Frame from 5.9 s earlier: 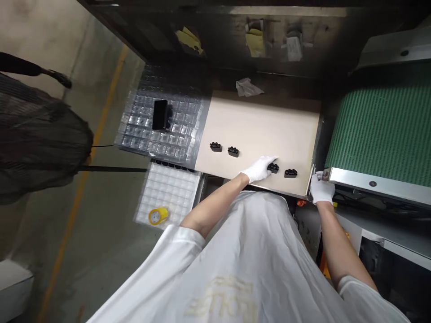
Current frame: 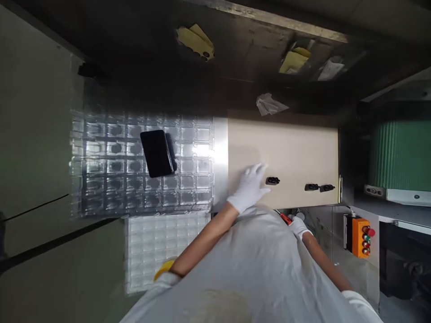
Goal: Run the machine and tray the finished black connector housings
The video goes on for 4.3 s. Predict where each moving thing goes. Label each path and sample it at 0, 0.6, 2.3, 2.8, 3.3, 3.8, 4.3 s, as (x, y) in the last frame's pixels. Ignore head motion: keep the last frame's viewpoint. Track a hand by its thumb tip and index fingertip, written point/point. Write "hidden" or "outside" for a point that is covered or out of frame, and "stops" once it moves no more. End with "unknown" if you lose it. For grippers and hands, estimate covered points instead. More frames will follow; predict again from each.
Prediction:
black connector housing: (272, 180) (257, 222) (129, 218) (135, 217) stops
black connector housing: (311, 187) (311, 187) (311, 187) (311, 187) (311, 187) (308, 187) (301, 189)
black connector housing: (327, 188) (327, 188) (327, 188) (327, 188) (327, 188) (327, 188) (318, 191)
orange-handled cutting tool: hidden (299, 229) (259, 239) (322, 237) (335, 210) hidden hidden
left hand: (266, 188)/(266, 169) (264, 226)/(261, 220) (145, 225)/(144, 220) (215, 226)/(216, 226) (254, 230)/(250, 230) (305, 195)/(305, 181) (305, 195)/(303, 191)

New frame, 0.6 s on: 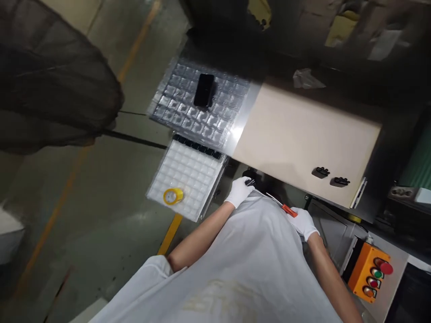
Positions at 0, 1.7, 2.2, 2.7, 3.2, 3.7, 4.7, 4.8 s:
black connector housing: (250, 182) (171, 145) stops
black connector housing: (321, 172) (321, 172) (321, 172) (321, 172) (317, 174) (309, 177) (301, 180) (301, 180)
black connector housing: (339, 182) (339, 182) (339, 182) (339, 182) (339, 182) (327, 184) (374, 195) (374, 195)
orange-handled cutting tool: (288, 209) (245, 198) (309, 228) (343, 221) hidden hidden (340, 219) (340, 219)
left hand: (254, 188)/(254, 182) (176, 153)/(177, 150) (217, 178)/(218, 179) (245, 191)/(241, 191) (309, 181)/(315, 168) (309, 182)/(309, 178) outside outside
right hand: (283, 214)/(286, 218) (243, 203)/(252, 201) (300, 220)/(305, 225) (330, 212)/(333, 212) (332, 206)/(330, 196) (333, 188)/(326, 185) outside outside

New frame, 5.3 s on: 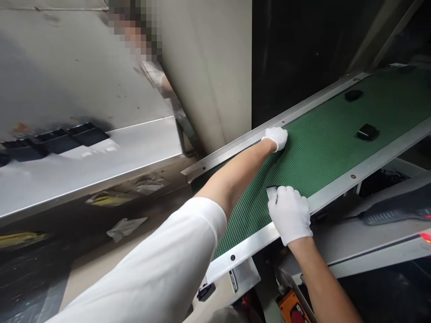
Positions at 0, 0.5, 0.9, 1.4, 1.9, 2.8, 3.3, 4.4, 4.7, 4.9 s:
black connector housing: (273, 192) (273, 191) outside outside outside outside outside outside outside outside
black connector housing: (246, 172) (171, 251) outside outside outside outside outside outside outside outside
left hand: (289, 145)/(285, 140) (175, 272)/(184, 234) outside outside outside outside outside outside outside outside
right hand: (277, 194)/(280, 197) (275, 193)/(277, 190) outside outside outside outside outside outside outside outside

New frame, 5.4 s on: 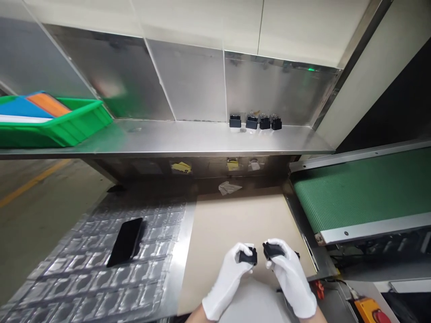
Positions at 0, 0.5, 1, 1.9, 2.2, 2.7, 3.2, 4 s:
black connector housing: (273, 251) (291, 188) (244, 131) (236, 126) stops
black connector housing: (248, 257) (245, 249) (231, 239) (227, 225) (226, 229) (222, 228) (221, 235) (224, 230)
black connector housing: (265, 123) (265, 123) (265, 123) (263, 121) (258, 119) (258, 129) (250, 127) (250, 127)
black connector housing: (276, 123) (276, 123) (276, 123) hidden hidden hidden (276, 123) (261, 124)
left hand: (253, 266)/(247, 261) (249, 259)/(245, 253) (236, 245)/(232, 241) (230, 230)/(228, 226) (229, 235)/(227, 231) (224, 233)/(224, 229) (224, 238)/(223, 235) (228, 234)/(227, 229)
right hand: (271, 253)/(268, 244) (288, 191)/(286, 179) (244, 130)/(241, 125) (263, 119)/(258, 116) (260, 121)/(257, 119) (257, 126)/(254, 126) (278, 120)/(273, 113) (269, 150)/(266, 149)

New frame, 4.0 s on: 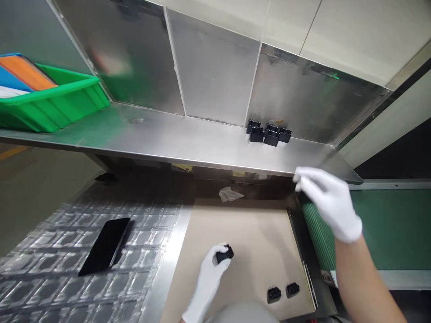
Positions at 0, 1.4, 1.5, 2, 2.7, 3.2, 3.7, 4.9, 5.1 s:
black connector housing: (257, 135) (257, 135) (257, 135) (257, 135) (257, 135) (257, 135) (261, 139) (247, 232) (233, 260)
left hand: (229, 261)/(227, 253) (241, 271)/(240, 262) (240, 270)/(240, 262) (240, 269)/(242, 264) (239, 267)/(243, 266) (255, 166)/(260, 159) (263, 144)/(262, 134) (243, 252)/(250, 211) (229, 284)/(232, 233)
right hand: (299, 179)/(294, 175) outside outside (289, 312)/outside outside (271, 319)/(262, 306) (268, 315)/(261, 309) (265, 309)/(258, 304) (258, 308)/(251, 304)

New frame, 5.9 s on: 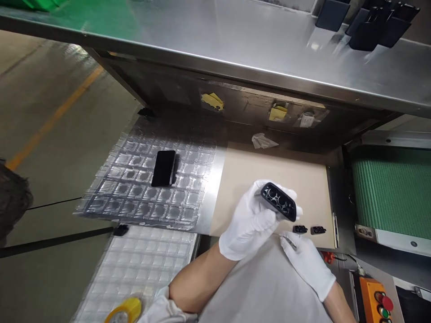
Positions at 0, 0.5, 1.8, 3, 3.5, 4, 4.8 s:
black connector housing: (300, 229) (300, 229) (300, 229) (300, 229) (300, 229) (300, 229) outside
black connector housing: (318, 231) (318, 231) (318, 231) (318, 231) (318, 231) (318, 231) outside
black connector housing: (278, 202) (276, 193) (343, 20) hidden (411, 24) hidden hidden
left hand: (278, 214)/(276, 194) (272, 200)/(281, 181) (367, 18)/(355, 11) unknown
right hand: (283, 238)/(276, 238) (282, 232)/(275, 233) (296, 226)/(286, 222) (294, 230)/(286, 226) (306, 256)/(296, 256) (341, 298)/(330, 294) outside

